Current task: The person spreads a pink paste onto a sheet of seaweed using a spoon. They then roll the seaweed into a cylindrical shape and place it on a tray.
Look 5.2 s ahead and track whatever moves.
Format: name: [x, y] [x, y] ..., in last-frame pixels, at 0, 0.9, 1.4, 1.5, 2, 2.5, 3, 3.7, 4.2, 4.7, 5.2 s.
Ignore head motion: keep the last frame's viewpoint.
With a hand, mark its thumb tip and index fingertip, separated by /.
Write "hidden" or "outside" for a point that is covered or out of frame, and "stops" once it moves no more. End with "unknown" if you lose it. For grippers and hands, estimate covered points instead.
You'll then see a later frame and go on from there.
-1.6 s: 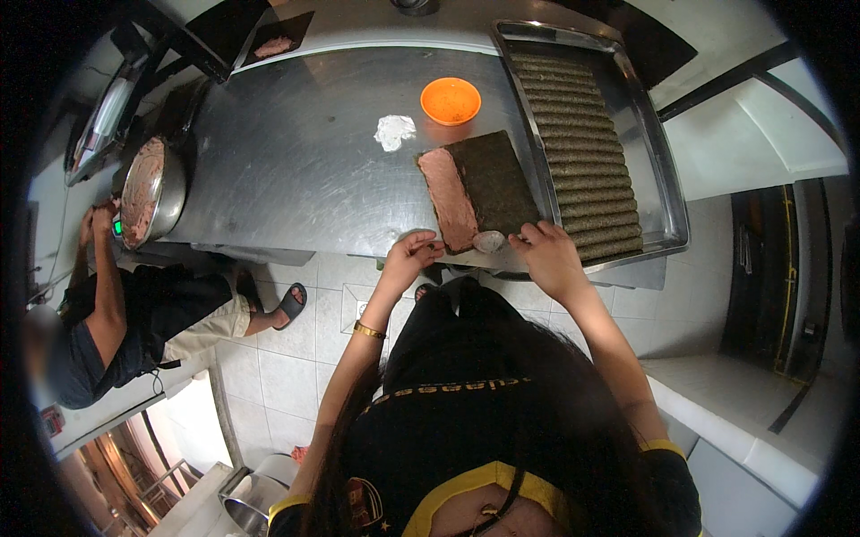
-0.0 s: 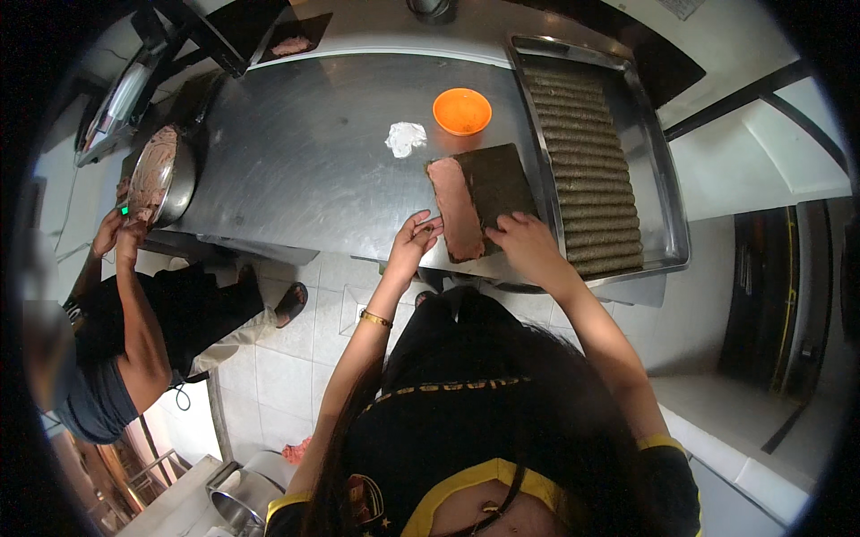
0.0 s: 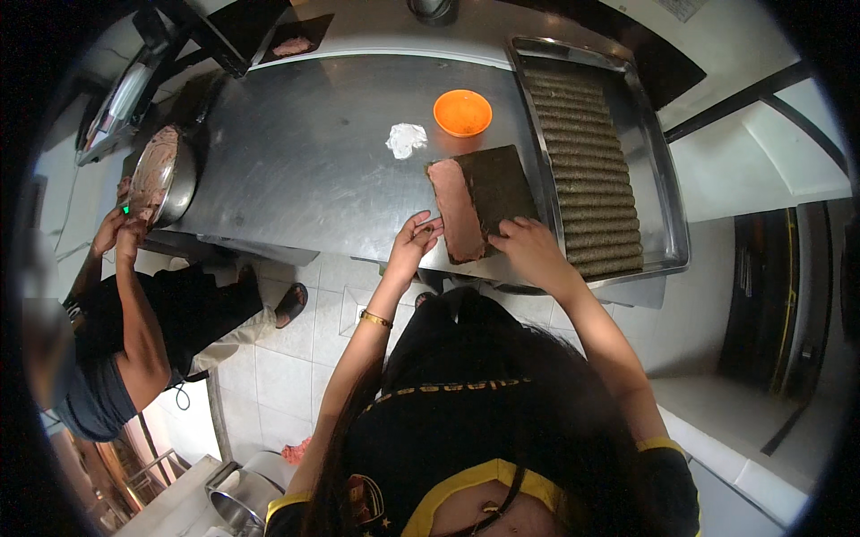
metal spoon: [489, 240] [454, 151] [495, 180] [496, 182] [498, 180] [497, 179] [495, 179] [495, 178] [478, 176] [497, 236] [502, 244]
left hand: [427, 228]/[429, 212] [414, 196]/[422, 189] [421, 203]/[428, 193] [423, 204]/[430, 194] [423, 205]/[432, 193] [423, 205]/[432, 193] [423, 206]/[431, 194] [416, 202]/[426, 197] [418, 196]/[427, 193] [420, 195]/[429, 195] [419, 209]/[431, 211]
right hand: [508, 243]/[497, 235] [480, 160]/[470, 150] [512, 198]/[504, 188] [513, 200]/[506, 188] [514, 199]/[510, 186] [517, 197]/[512, 185] [514, 199]/[510, 186] [514, 198]/[508, 185] [500, 187]/[489, 176] [521, 255]/[509, 241] [528, 267]/[518, 245]

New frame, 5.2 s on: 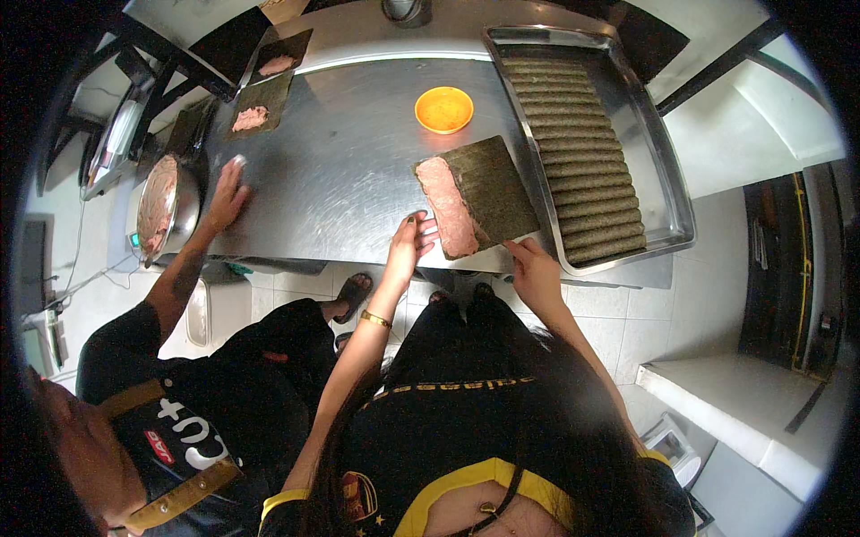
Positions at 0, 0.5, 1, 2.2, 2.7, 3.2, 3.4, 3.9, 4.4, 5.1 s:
metal spoon: [493, 243] [471, 261] [487, 259] [484, 244] [472, 246] [463, 209] [454, 179] [448, 163] [451, 184] [442, 146]
left hand: [412, 216]/[425, 213] [410, 223]/[427, 221] [413, 227]/[429, 225] [439, 257]/[438, 245] [433, 261]/[435, 247] [433, 262]/[437, 247] [432, 259]/[433, 244] [426, 228]/[417, 207] [420, 219]/[414, 200] [417, 204]/[411, 185]
right hand: [519, 263]/[508, 242] [497, 275]/[484, 257] [515, 282]/[499, 262] [511, 259]/[504, 247] [499, 249]/[485, 238] [483, 202]/[470, 202] [472, 177]/[468, 175] [467, 165]/[460, 159] [465, 183]/[468, 178] [452, 146]/[458, 143]

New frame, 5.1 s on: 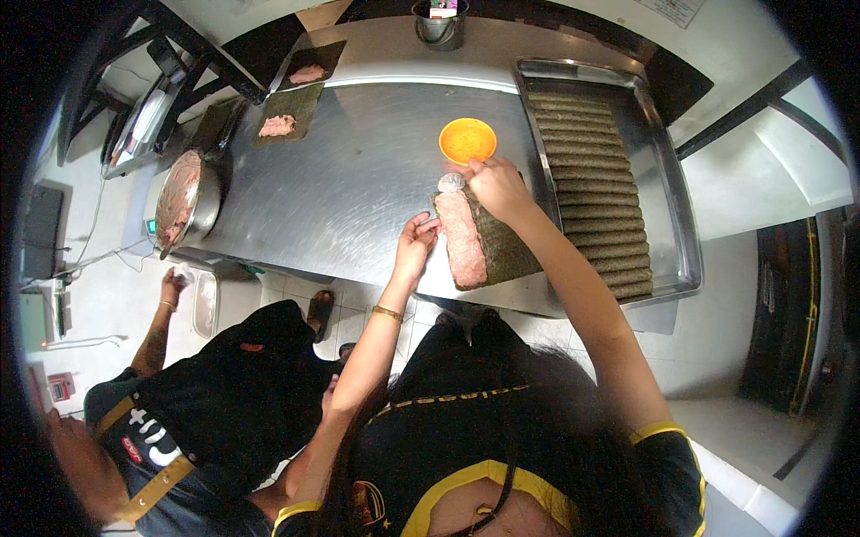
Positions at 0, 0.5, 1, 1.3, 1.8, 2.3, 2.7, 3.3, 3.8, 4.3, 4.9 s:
metal spoon: [461, 179] [453, 186] [459, 170] [460, 174] [476, 184] [485, 222] [499, 280] [497, 278] [486, 289] [497, 287] [497, 280]
left hand: [432, 233]/[427, 214] [425, 203]/[423, 203] [432, 199]/[429, 200] [431, 199]/[429, 201] [429, 198]/[428, 200] [428, 196]/[425, 198] [428, 195]/[423, 198] [434, 260]/[441, 264] [434, 261]/[443, 264] [435, 261]/[444, 264] [438, 265]/[446, 271]
right hand: [471, 179]/[477, 177] [468, 177]/[470, 173] [471, 157]/[473, 157] [470, 162]/[473, 162] [499, 176]/[493, 178] [509, 236]/[497, 225] [520, 299]/[513, 285] [515, 298]/[511, 276] [507, 311]/[502, 291] [519, 310]/[514, 293] [522, 296]/[517, 280]

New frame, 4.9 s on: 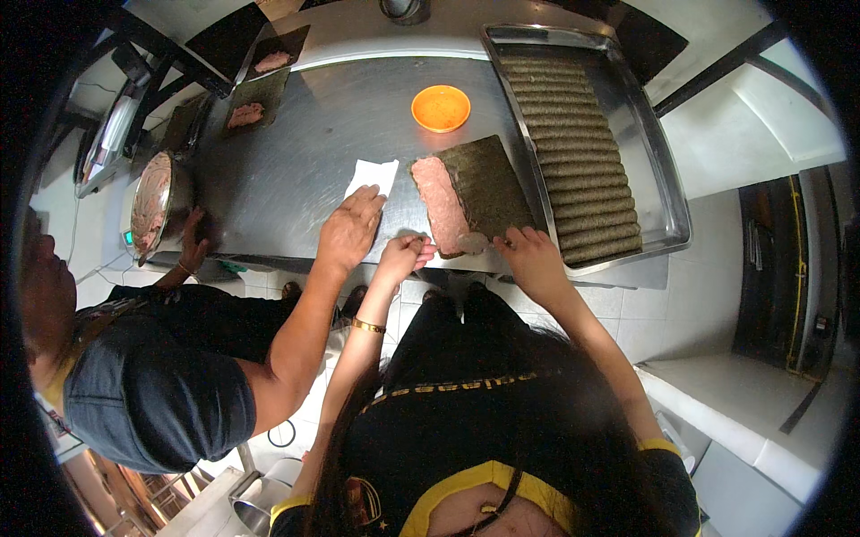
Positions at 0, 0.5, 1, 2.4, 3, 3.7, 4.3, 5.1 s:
metal spoon: [482, 243] [471, 254] [486, 236] [451, 166] [441, 151] [434, 150] [448, 139] [449, 137]
left hand: [420, 236]/[429, 241] [421, 238]/[430, 241] [421, 238]/[430, 241] [408, 219]/[416, 215] [409, 223]/[415, 222] [410, 226]/[415, 222] [410, 225]/[415, 222] [442, 240]/[444, 226]
right hand: [510, 257]/[503, 241] [497, 265]/[488, 251] [512, 249]/[506, 236] [477, 165]/[468, 160] [455, 145]/[462, 139] [447, 141]/[455, 139] [456, 135]/[464, 133] [468, 131]/[470, 128]

